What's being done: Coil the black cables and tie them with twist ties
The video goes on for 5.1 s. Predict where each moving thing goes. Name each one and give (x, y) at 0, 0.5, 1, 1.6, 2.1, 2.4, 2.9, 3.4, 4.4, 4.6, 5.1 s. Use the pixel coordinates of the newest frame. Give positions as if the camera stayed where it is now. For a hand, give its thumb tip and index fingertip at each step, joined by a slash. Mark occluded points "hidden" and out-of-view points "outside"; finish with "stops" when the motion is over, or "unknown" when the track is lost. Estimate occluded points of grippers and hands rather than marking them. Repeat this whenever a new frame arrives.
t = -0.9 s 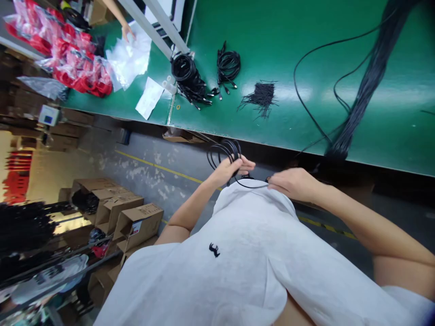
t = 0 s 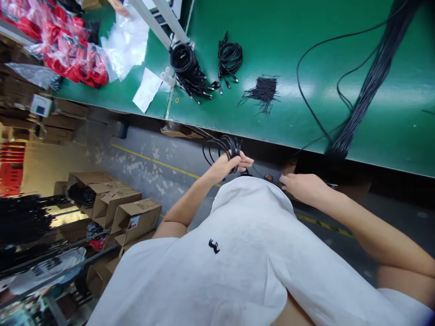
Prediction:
black cable: (226, 152) (243, 172) (241, 173) (222, 143) (218, 136) (225, 138) (232, 133) (239, 117) (219, 121) (218, 121) (233, 120)
black twist tie: hidden hidden hidden hidden hidden hidden hidden hidden (278, 97) (280, 96) (232, 123)
left hand: (243, 155)/(244, 158) (256, 182)/(260, 186) (244, 167)/(249, 179) (210, 131)/(212, 140) (205, 131)/(210, 138) (212, 129)/(218, 134) (223, 116)/(228, 124) (242, 123)/(238, 125) (210, 112)/(217, 123) (214, 113)/(220, 121) (224, 115)/(229, 124)
right hand: (283, 185)/(286, 185) (265, 171)/(248, 161) (252, 164)/(251, 166) (241, 142)/(247, 135) (228, 127)/(231, 132) (229, 129)/(229, 127) (230, 122)/(224, 124) (224, 126)/(230, 136) (280, 98)/(279, 103) (281, 97)/(281, 101) (230, 120)/(233, 126)

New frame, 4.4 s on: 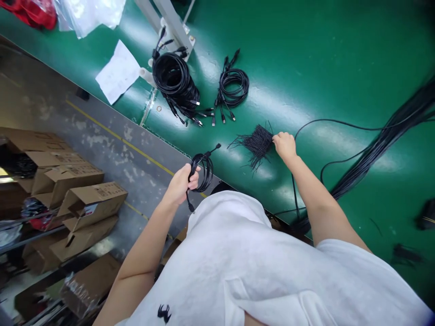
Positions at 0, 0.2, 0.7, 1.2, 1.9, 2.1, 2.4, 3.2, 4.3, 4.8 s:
black cable: (201, 171) (201, 170) (216, 176) (210, 176) (211, 195) (213, 186) (220, 160) (214, 152) (225, 118) (249, 43)
black twist tie: (273, 137) (274, 141) (215, 176) (209, 172) (217, 182) (220, 172) (218, 154) hidden hidden hidden
left hand: (192, 161)/(199, 170) (197, 162)/(203, 168) (207, 175)/(212, 177) (208, 178)/(212, 166) (217, 179)/(225, 176) (217, 172)/(227, 160) (218, 160)/(219, 151) (226, 163)/(223, 155) (210, 109)/(213, 112) (233, 73)/(236, 69)
right hand: (274, 139)/(273, 141) (275, 144)/(274, 145) (214, 175)/(216, 178) (211, 181)/(212, 179) (217, 181)/(224, 180) (221, 170)/(227, 170) (219, 157)/(226, 157) (218, 152)/(222, 156) (240, 171)/(238, 175) (235, 190)/(233, 192)

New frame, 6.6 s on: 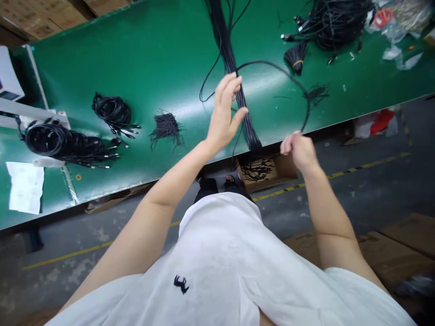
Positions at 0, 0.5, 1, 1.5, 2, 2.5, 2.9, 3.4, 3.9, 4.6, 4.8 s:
black cable: (282, 71) (266, 124) (191, 163) (191, 214) (177, 215) (184, 221) (187, 215) (164, 210) (179, 219) (131, 231) (137, 233)
left hand: (254, 117)/(257, 95) (213, 189)/(209, 196) (175, 209)/(182, 210) (155, 220)/(163, 213) (141, 226)/(155, 225) (177, 218)/(189, 214) (167, 215)/(174, 222) (142, 219)/(151, 211) (165, 219)/(177, 215) (68, 266)/(71, 249) (122, 225)/(132, 219)

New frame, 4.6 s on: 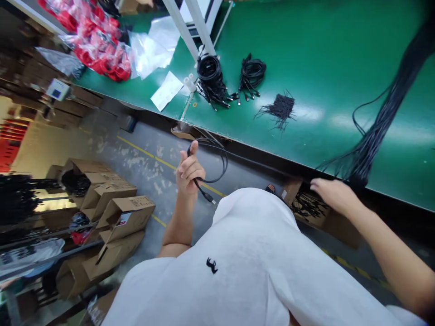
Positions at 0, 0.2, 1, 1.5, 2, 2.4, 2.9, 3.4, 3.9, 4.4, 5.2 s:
black cable: (210, 159) (217, 163) (232, 169) (276, 153) (270, 154) (275, 157) (257, 179) (253, 183) (252, 174) (204, 158) (206, 155)
left hand: (178, 148)/(188, 140) (216, 151)/(224, 152) (211, 153)/(222, 157) (284, 165)/(281, 170) (272, 157)/(272, 163) (281, 155)/(279, 162) (255, 162)/(256, 166) (236, 166)/(236, 171) (250, 164)/(251, 173) (167, 148)/(176, 138) (177, 145)/(180, 138)
right hand: (306, 188)/(303, 191) (289, 207)/(281, 204) (321, 160)/(316, 164) (285, 178)/(285, 183) outside (296, 165)/(303, 169) (279, 142)/(283, 144) (280, 132)/(283, 134) (273, 129)/(272, 127) (303, 178)/(298, 179) (302, 162)/(302, 168)

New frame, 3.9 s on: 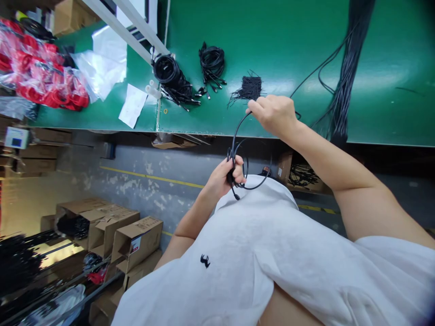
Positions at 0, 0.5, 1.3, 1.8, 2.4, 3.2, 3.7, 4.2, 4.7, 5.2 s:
black cable: (240, 163) (190, 162) (191, 158) (241, 169) (213, 165) (240, 168) (241, 173) (226, 158) (224, 163) (233, 176)
left hand: (235, 154)/(238, 161) (148, 163)/(154, 151) (156, 157)/(157, 149) (236, 176)/(243, 180) (185, 155)/(194, 145) (240, 169)/(246, 174) (238, 180)/(243, 183) (225, 158)/(228, 161) (227, 167)/(232, 170) (240, 181)/(244, 185)
right hand: (246, 113)/(246, 111) (290, 151)/(287, 153) (285, 137)/(288, 142) (254, 150)/(257, 152) (288, 144)/(289, 144) (266, 163)/(263, 158) (236, 162)/(234, 161) (230, 154)/(232, 157) (239, 159)/(229, 151) (246, 169)/(229, 162)

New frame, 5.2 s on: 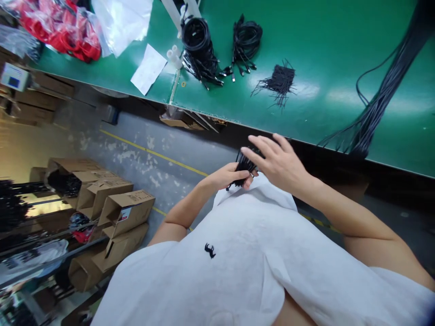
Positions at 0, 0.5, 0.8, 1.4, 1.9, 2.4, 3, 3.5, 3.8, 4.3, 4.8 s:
black cable: (245, 166) (249, 175) (252, 170) (247, 154) (245, 157) (244, 161) (248, 168) (242, 178) (243, 170) (239, 172) (237, 150)
left hand: (253, 172)/(254, 178) (252, 188)/(257, 186) (254, 173)/(263, 171) (242, 140)/(250, 146) (239, 153)/(245, 155) (253, 162)/(253, 171) (242, 158)/(247, 167) (248, 165)/(248, 171) (241, 162)/(246, 168) (245, 165)/(250, 171) (229, 138)/(228, 149)
right hand: (260, 162)/(244, 151) (255, 165)/(248, 166) (256, 160)/(246, 161) (250, 144)/(252, 142) (257, 144)/(252, 128) (254, 154)/(239, 147) (253, 154)/(246, 158) (246, 164)/(238, 159) (252, 159)/(244, 147) (248, 162)/(245, 162) (268, 121)/(264, 118)

